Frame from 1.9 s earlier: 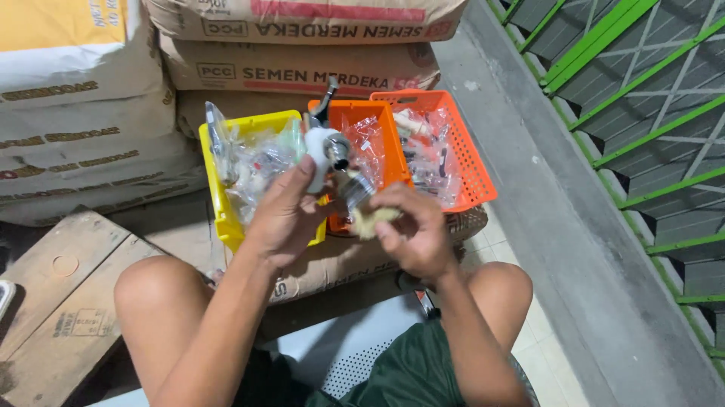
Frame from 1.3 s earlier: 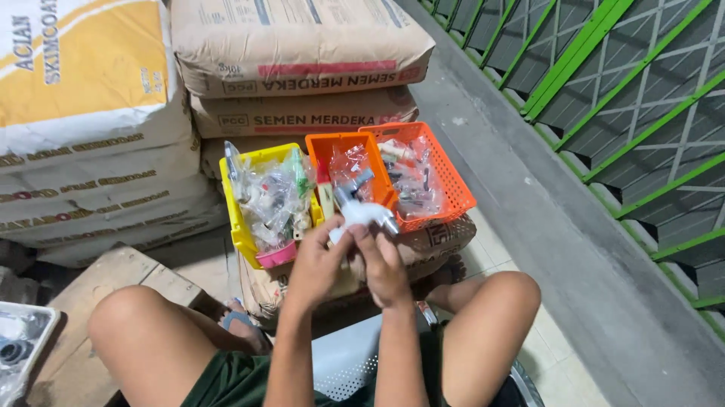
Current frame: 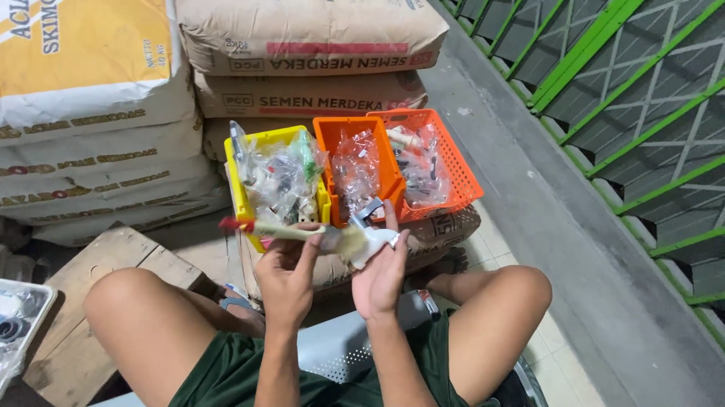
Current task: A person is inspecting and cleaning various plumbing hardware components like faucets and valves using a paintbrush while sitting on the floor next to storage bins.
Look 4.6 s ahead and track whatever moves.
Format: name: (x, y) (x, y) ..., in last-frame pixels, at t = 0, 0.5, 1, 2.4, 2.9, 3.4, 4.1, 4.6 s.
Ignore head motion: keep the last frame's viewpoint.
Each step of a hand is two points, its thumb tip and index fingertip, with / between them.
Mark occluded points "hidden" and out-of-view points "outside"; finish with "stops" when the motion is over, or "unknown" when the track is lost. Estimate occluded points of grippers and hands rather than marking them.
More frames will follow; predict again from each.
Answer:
white and chrome faucet: (374, 239) (370, 235) (368, 238) (502, 222) (504, 238) (450, 224) (374, 238) (361, 253)
paintbrush with red-tipped cream handle: (304, 235) (328, 241) (325, 247) (285, 235) (279, 240) (303, 229) (327, 260) (286, 245)
left hand: (317, 241)/(318, 228) (342, 253)/(346, 238) (341, 257)/(345, 242) (306, 240)/(307, 228) (298, 242)/(300, 235) (327, 228)/(328, 219) (353, 267)/(351, 251) (311, 247)/(309, 237)
right hand: (412, 227)/(393, 202) (396, 236)/(379, 205) (392, 238)/(376, 205) (502, 205)/(490, 221) (492, 226)/(495, 238) (454, 219)/(446, 211) (427, 235)/(382, 226) (407, 245)/(363, 227)

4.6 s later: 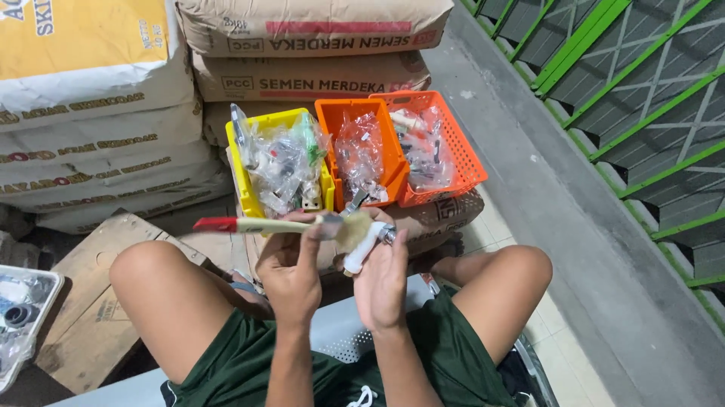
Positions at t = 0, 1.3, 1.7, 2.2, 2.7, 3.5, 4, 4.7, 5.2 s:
white and chrome faucet: (368, 235) (364, 243) (364, 239) (355, 241) (379, 230) (374, 235) (346, 230) (319, 225) (276, 241)
paintbrush with red-tipped cream handle: (292, 227) (274, 230) (271, 228) (263, 223) (316, 221) (283, 230) (298, 220) (290, 211) (282, 225)
left hand: (318, 229)/(315, 219) (302, 231)/(302, 223) (298, 226)/(295, 217) (286, 227)/(281, 213) (331, 232)/(333, 229) (308, 228)/(308, 216) (308, 226)/(320, 216) (289, 230)/(296, 211) (253, 233)/(249, 214)
right hand: (414, 226)/(369, 210) (384, 234)/(357, 205) (377, 231)/(358, 200) (350, 241)/(344, 202) (379, 233)/(373, 202) (373, 229)/(361, 203) (341, 238)/(349, 199) (315, 243)/(314, 251) (312, 244)/(311, 237)

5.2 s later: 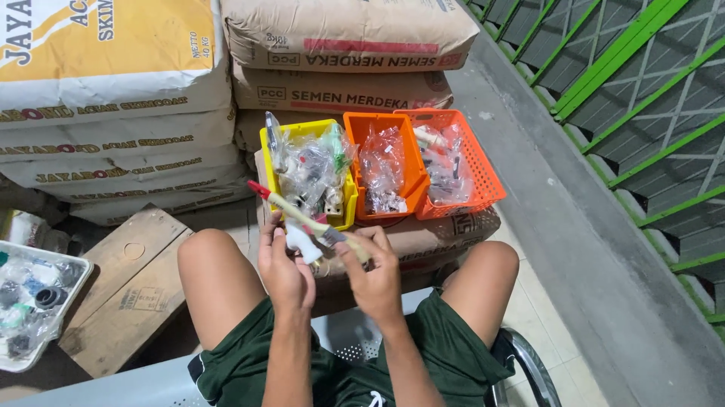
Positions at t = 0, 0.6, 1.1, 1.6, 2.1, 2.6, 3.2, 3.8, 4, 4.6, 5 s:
white and chrome faucet: (300, 241) (322, 248) (333, 240) (336, 239) (330, 245) (335, 240) (348, 222) (359, 228) (358, 227) (341, 222) (333, 220)
paintbrush with red-tipped cream handle: (310, 225) (406, 246) (412, 256) (428, 252) (441, 256) (441, 260) (435, 258) (439, 251) (440, 247) (422, 258) (418, 260)
left hand: (281, 231)/(278, 213) (323, 245)/(332, 222) (330, 230)/(342, 205) (329, 228)/(349, 217) (308, 226)/(344, 231) (322, 226)/(353, 232) (352, 235)/(358, 232) (363, 240)/(373, 239) (362, 239)/(373, 226) (338, 231)/(351, 220) (330, 232)/(345, 229)
right hand: (337, 245)/(336, 238) (377, 245)/(379, 231) (381, 247)/(370, 240) (406, 234)/(399, 215) (415, 239)/(399, 231) (417, 247)/(401, 235) (411, 243)/(395, 228) (426, 239)/(405, 220) (429, 234)/(409, 216) (397, 242)/(390, 220) (385, 251)/(375, 234)

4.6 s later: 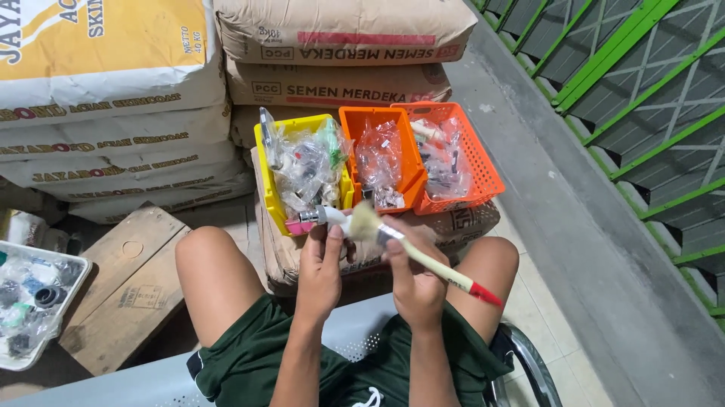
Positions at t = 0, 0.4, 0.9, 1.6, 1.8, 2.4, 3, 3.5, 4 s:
white and chrome faucet: (338, 219) (329, 217) (324, 230) (321, 231) (330, 225) (348, 216) (369, 138) (351, 158) (343, 169)
paintbrush with red-tipped cream handle: (419, 254) (415, 257) (427, 254) (420, 258) (418, 252) (410, 173) (445, 165) (421, 178) (410, 176)
left hand: (335, 229)/(348, 217) (327, 229)/(342, 226) (312, 223)/(337, 221) (312, 230)/(334, 226) (331, 234)/(343, 228) (344, 220)/(353, 207) (372, 137)/(376, 148) (348, 164)/(353, 177) (338, 167)/(350, 167)
right hand: (393, 239)/(385, 216) (381, 248)/(371, 231) (401, 241)/(386, 223) (392, 248)/(377, 236) (390, 246)/(381, 229) (394, 179)/(376, 171) (431, 155)/(423, 142) (400, 176)/(392, 163) (391, 174)/(382, 158)

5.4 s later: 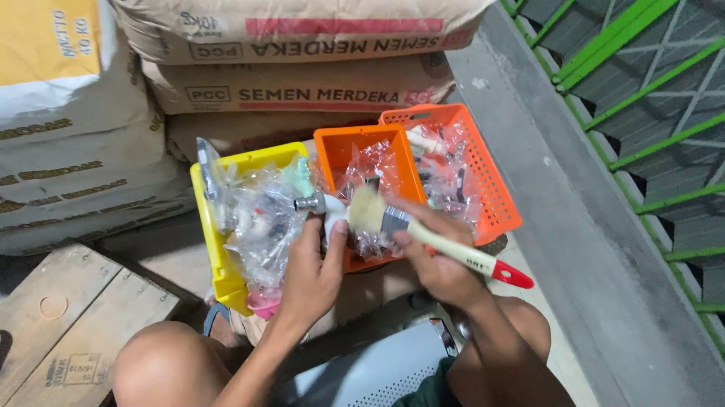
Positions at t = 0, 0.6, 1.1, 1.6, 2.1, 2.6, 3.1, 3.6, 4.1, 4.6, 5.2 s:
white and chrome faucet: (334, 213) (329, 211) (321, 227) (314, 226) (328, 225) (334, 225) (319, 221) (336, 221) (338, 222) (327, 238) (338, 249)
paintbrush with red-tipped cream handle: (432, 237) (432, 250) (446, 243) (434, 264) (445, 238) (437, 234) (426, 239) (437, 236) (442, 232) (468, 224) (486, 206)
left hand: (342, 222)/(341, 235) (329, 215)/(342, 215) (309, 217)/(335, 232) (307, 217)/(331, 237) (345, 237)/(336, 228) (355, 232)/(339, 220) (299, 215)/(320, 211) (348, 237)/(337, 213) (345, 242)/(339, 223) (305, 207)/(333, 249) (321, 221)/(339, 267)
right hand: (397, 231)/(390, 198) (400, 236)/(391, 214) (412, 239)/(387, 224) (396, 256)/(369, 238) (407, 224)/(387, 199) (401, 223)/(386, 196) (396, 239)/(374, 217) (406, 227)/(386, 199) (409, 224)/(391, 198) (447, 215)/(430, 191) (473, 197)/(438, 196)

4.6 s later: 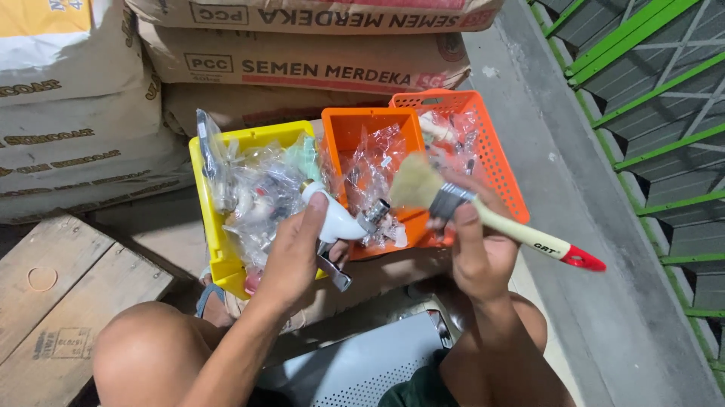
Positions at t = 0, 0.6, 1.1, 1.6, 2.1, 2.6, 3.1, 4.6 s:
white and chrome faucet: (338, 223) (349, 236) (355, 251) (361, 257) (369, 277) (366, 283) (376, 315) (354, 255)
paintbrush with red-tipped cream handle: (491, 218) (511, 201) (495, 205) (475, 231) (480, 220) (467, 220) (465, 205) (459, 229)
left hand: (317, 189)/(343, 235) (332, 205)/(348, 254) (348, 216)/(354, 267) (336, 206)/(365, 258) (354, 248)/(364, 282) (353, 253)/(367, 288) (379, 292)/(361, 320) (342, 211)/(371, 261)
right hand: (469, 207)/(451, 181) (498, 191)/(459, 187) (471, 200)/(435, 189) (440, 233)/(412, 220) (445, 219)/(422, 198) (436, 214)/(413, 192) (452, 204)/(413, 210) (432, 228)/(404, 213)

